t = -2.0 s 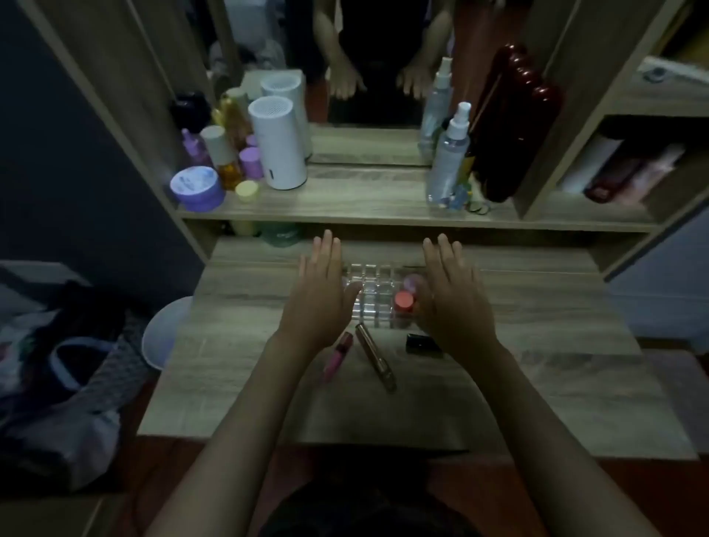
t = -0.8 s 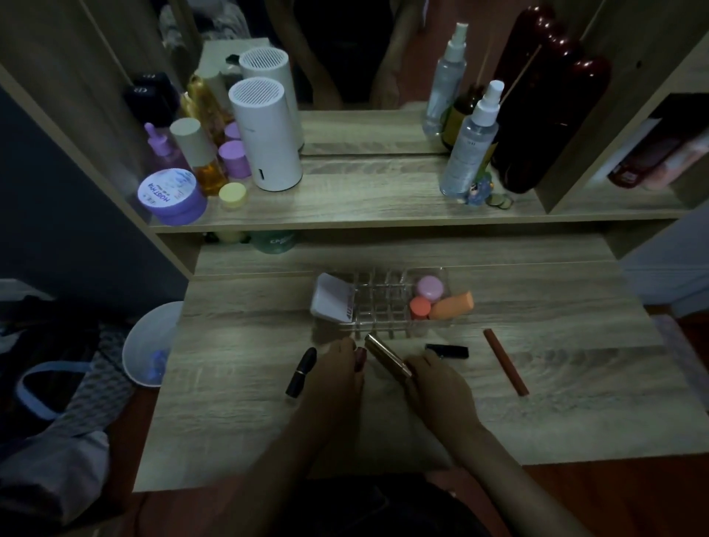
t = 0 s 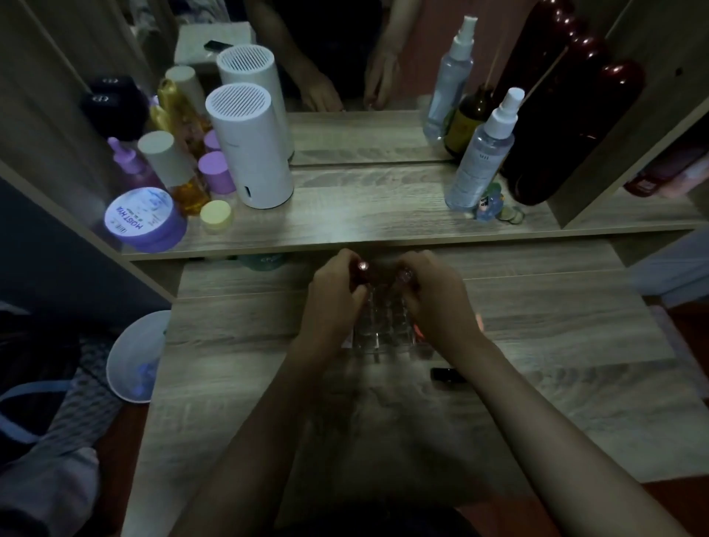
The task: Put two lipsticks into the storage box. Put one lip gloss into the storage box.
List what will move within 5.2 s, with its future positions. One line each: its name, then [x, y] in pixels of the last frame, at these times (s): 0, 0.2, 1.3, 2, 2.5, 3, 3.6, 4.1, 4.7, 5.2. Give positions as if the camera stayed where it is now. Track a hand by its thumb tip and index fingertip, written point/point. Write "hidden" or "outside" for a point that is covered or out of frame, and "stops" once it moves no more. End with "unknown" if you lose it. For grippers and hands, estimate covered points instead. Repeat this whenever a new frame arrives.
pink lipstick: [361, 272] [364, 284] [364, 292] stops
gold lipstick: [403, 280] [393, 289] [389, 284] stops
slim reddish-brown lip gloss: [511, 374] [511, 374] [509, 377] [431, 287] [412, 294] [413, 300] [413, 300] hidden hidden [409, 300]
rounded black lipstick: [300, 407] [300, 407] [300, 407] [306, 393] [319, 363] [349, 308] [363, 312] [360, 313] hidden hidden
square black lipstick: [449, 375] [449, 375] [449, 375] [449, 375] [449, 375] [449, 375] [446, 347] [390, 311] stops
left hand: [362, 283]/[363, 264] [364, 290]/[361, 270] [314, 362]/[300, 329] [315, 397]/[311, 376] [330, 365]/[333, 352] [359, 318]/[356, 299] [365, 323]/[371, 307] [366, 324]/[366, 308] [366, 315]/[358, 296] [390, 293]/[390, 259]
right hand: [405, 284]/[394, 267] [391, 289]/[382, 270] [513, 404]/[523, 382] [456, 293]/[451, 278] [422, 288]/[405, 277] [477, 338]/[483, 346] [453, 364]/[449, 337] [399, 313]/[391, 302] [397, 307]/[393, 292] [416, 306]/[412, 289]

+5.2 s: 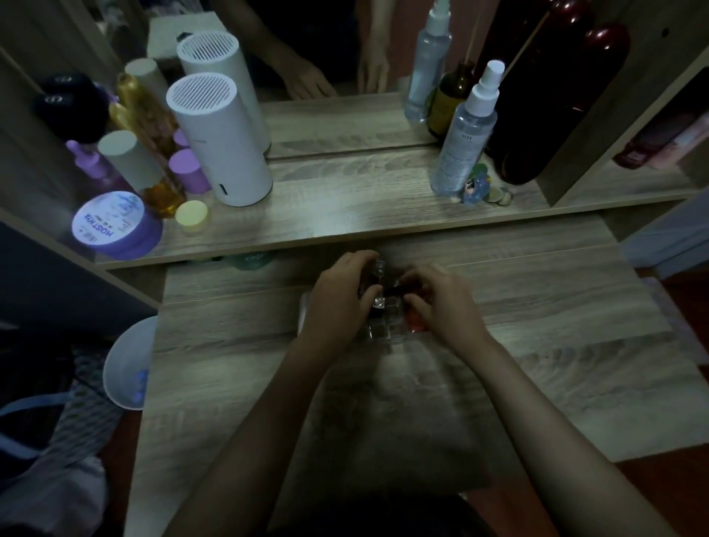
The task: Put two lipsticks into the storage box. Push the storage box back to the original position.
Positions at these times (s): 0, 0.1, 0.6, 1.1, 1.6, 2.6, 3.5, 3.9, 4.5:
slim reddish-brown lip gloss: [399, 290] [401, 287] [398, 271] stops
left hand: [379, 285]/[377, 250] [380, 279]/[378, 251] [383, 273]/[379, 253] [378, 274]/[375, 250] [346, 310]/[335, 286] [359, 308]/[349, 294] [358, 281]/[357, 264] [343, 280]/[337, 257] [250, 314]/[286, 322]
right hand: [407, 296]/[402, 279] [407, 288]/[402, 276] [397, 276]/[394, 262] [398, 279]/[398, 241] [378, 312]/[379, 300] [385, 305]/[384, 295] [377, 275]/[380, 261] [396, 264]/[403, 240] [503, 261]/[456, 282]

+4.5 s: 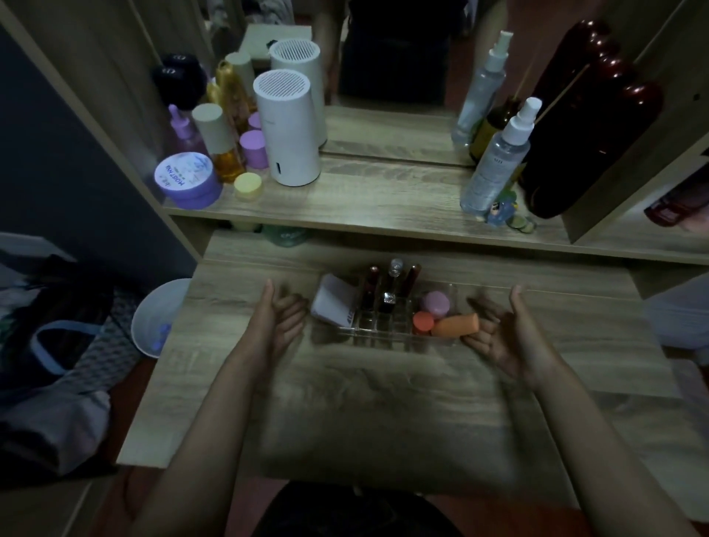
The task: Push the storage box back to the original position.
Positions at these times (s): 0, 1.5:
left hand: [274, 280]/[303, 298] [350, 286]/[380, 306]
right hand: [514, 284]/[467, 297] [604, 308]/[536, 315]

